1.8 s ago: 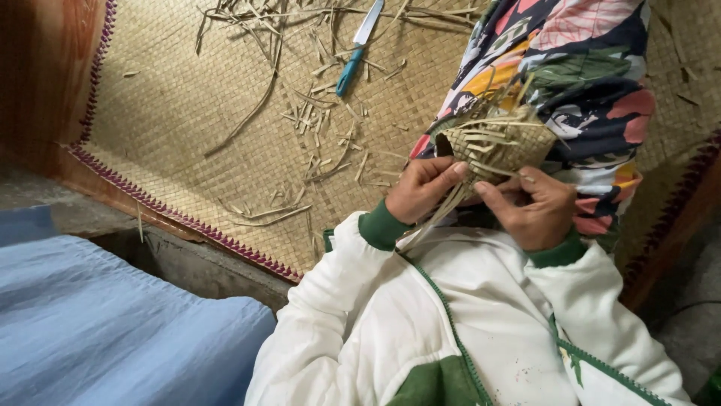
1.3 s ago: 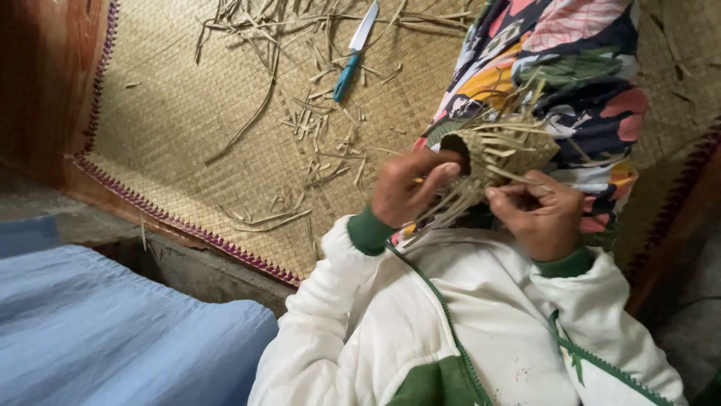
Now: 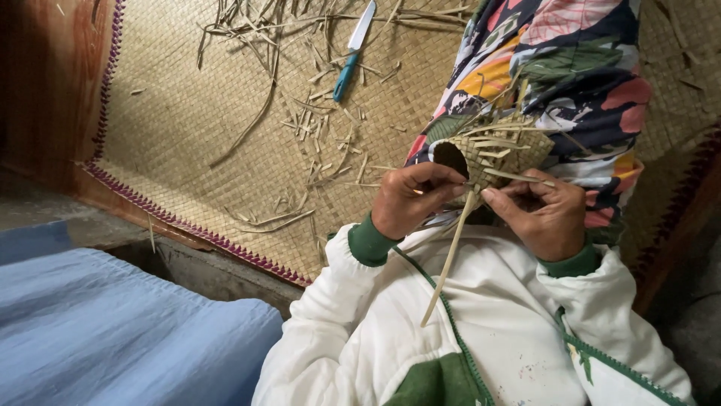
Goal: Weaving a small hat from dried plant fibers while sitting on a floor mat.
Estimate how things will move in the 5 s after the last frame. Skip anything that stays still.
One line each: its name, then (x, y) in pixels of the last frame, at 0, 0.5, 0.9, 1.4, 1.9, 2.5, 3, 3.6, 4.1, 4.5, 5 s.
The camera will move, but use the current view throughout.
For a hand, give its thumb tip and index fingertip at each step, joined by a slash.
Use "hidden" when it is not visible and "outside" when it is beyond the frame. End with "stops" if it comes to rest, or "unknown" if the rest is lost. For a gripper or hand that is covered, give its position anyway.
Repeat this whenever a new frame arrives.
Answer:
small woven straw hat: (491, 153) (488, 154) (489, 150) (486, 151) (486, 136) (494, 147) (490, 141) (493, 140) (496, 149) (493, 145) (490, 153)
small metal weaving tool: hidden hidden (502, 199) (505, 203) (646, 289) hidden hidden hidden hidden hidden hidden
left hand: (458, 194)/(460, 184) (487, 215)/(469, 193) (467, 201)/(441, 187) (457, 197)/(444, 202) (457, 168)/(461, 170) (466, 189)/(460, 189) (467, 177)/(460, 185) (462, 173)/(465, 180) (462, 188)/(467, 185) (460, 187)/(464, 182) (457, 203)/(469, 193)
right hand: (491, 196)/(502, 200) (483, 194)/(499, 201) (477, 195)/(502, 207) (480, 197)/(524, 211) (635, 282)/(625, 271) (506, 194)/(529, 206) (497, 184)/(516, 198) (488, 183)/(512, 196) (475, 192)/(513, 202) (479, 189)/(510, 204) (484, 200)/(510, 211)

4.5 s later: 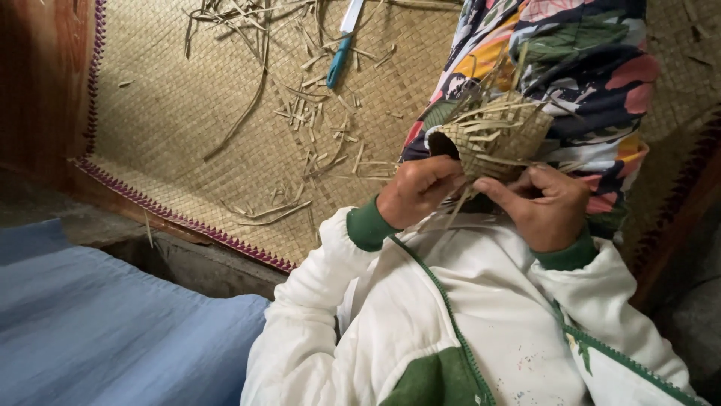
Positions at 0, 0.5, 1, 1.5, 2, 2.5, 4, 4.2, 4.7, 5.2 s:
small woven straw hat: (491, 138) (489, 145) (484, 156) (500, 167) (492, 157) (493, 156) (486, 164) (483, 167) (476, 159) (484, 155)
left hand: (457, 182)/(461, 177) (454, 198)/(466, 188) (448, 204)/(461, 192) (460, 202)/(480, 194) (455, 234)/(462, 228) (446, 196)/(460, 174) (461, 202)/(440, 191) (461, 205)/(455, 203) (443, 195)/(440, 194) (454, 189)/(444, 198)
right hand: (477, 184)/(510, 199) (482, 194)/(509, 205) (488, 201)/(504, 204) (518, 213)/(519, 204) (505, 198)/(509, 191) (510, 196)/(513, 193) (488, 211)/(498, 209) (486, 212)/(496, 212) (473, 203)/(519, 214) (484, 196)/(537, 210)

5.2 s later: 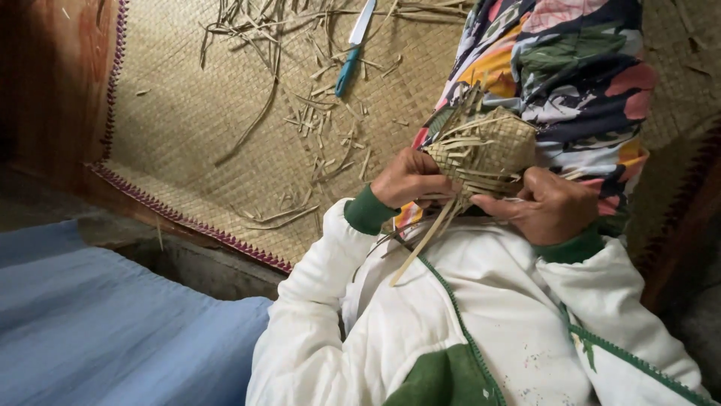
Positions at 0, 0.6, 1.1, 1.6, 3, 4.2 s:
small woven straw hat: (482, 153) (480, 144) (486, 145) (491, 145) (495, 136) (496, 136)
left hand: (452, 187)/(442, 196) (438, 179)/(436, 186) (455, 181)/(453, 183) (462, 169)/(448, 184) (469, 162)/(466, 184) (467, 189)/(467, 179)
right hand: (483, 194)/(536, 209) (618, 262)/(643, 258) (518, 195)/(525, 189) (505, 209)/(519, 214) (492, 180)/(513, 198) (496, 187)/(511, 198)

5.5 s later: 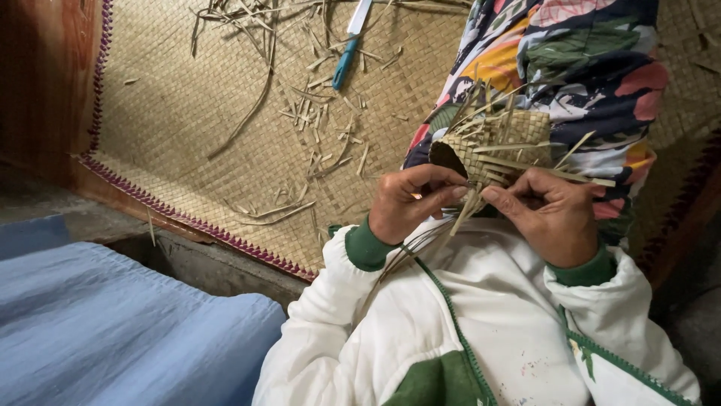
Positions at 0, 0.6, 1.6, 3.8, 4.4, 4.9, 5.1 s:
left hand: (458, 195)/(460, 186) (475, 207)/(450, 199) (461, 196)/(453, 203) (467, 185)/(451, 193) (461, 185)/(464, 189) (476, 186)/(467, 188) (476, 183)/(463, 200)
right hand: (491, 194)/(509, 208) (487, 202)/(502, 211) (476, 200)/(533, 211) (540, 252)/(546, 232) (499, 207)/(517, 219) (498, 198)/(517, 218) (492, 197)/(509, 217)

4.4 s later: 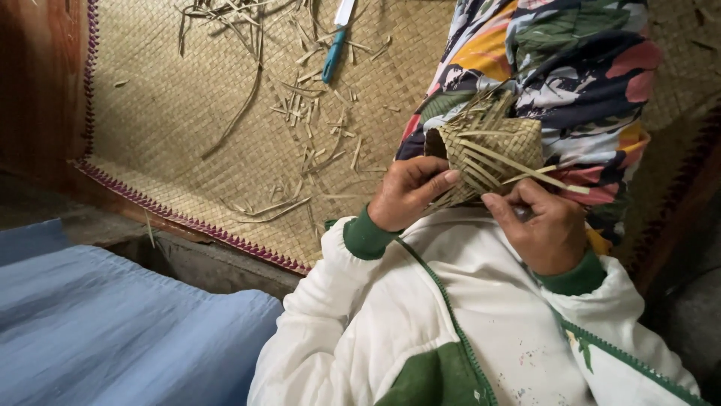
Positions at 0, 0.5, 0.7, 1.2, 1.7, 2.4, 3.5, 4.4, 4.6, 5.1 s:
left hand: (453, 179)/(456, 183) (468, 180)/(459, 182) (468, 176)/(455, 194) (461, 172)/(453, 196) (465, 174)/(460, 192) (471, 189)/(462, 205) (462, 200)/(459, 188) (455, 207)/(453, 198) (451, 202)/(450, 188) (459, 202)/(442, 193)
right hand: (492, 201)/(510, 212) (491, 191)/(510, 211) (485, 190)/(503, 210) (486, 191)/(507, 213) (484, 188)/(502, 212) (481, 203)/(505, 214) (480, 198)/(502, 213) (493, 201)/(502, 213) (489, 201)/(495, 212) (482, 209)/(485, 215)

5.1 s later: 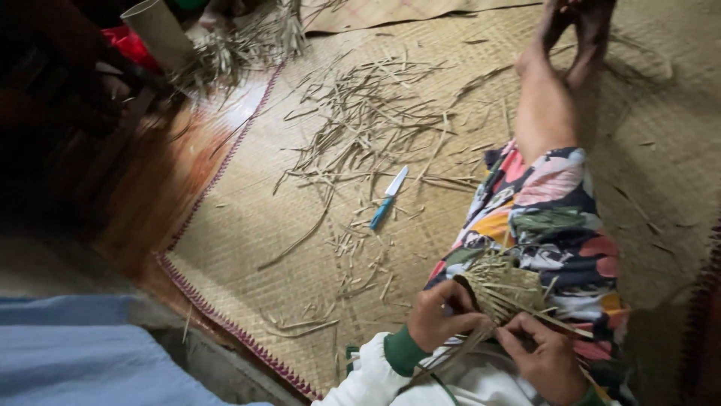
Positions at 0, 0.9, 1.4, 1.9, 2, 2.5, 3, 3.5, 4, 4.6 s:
small woven straw hat: (502, 291) (497, 284) (494, 277) (494, 269) stops
left hand: (482, 323)/(468, 313) (469, 312)/(468, 310) (474, 299)/(468, 301) (469, 278)/(463, 294) (471, 281)/(465, 297) (479, 288)/(472, 298) (483, 289)/(475, 304) (481, 287)/(468, 302) (477, 308)/(475, 302) (478, 309)/(475, 313)
right hand: (502, 337)/(504, 344) (491, 326)/(533, 342) (503, 325)/(543, 345) (501, 312)/(519, 325) (498, 310)/(518, 324) (496, 304)/(519, 324) (492, 303)/(513, 321) (495, 305)/(518, 324) (492, 311)/(524, 327) (501, 314)/(516, 326)

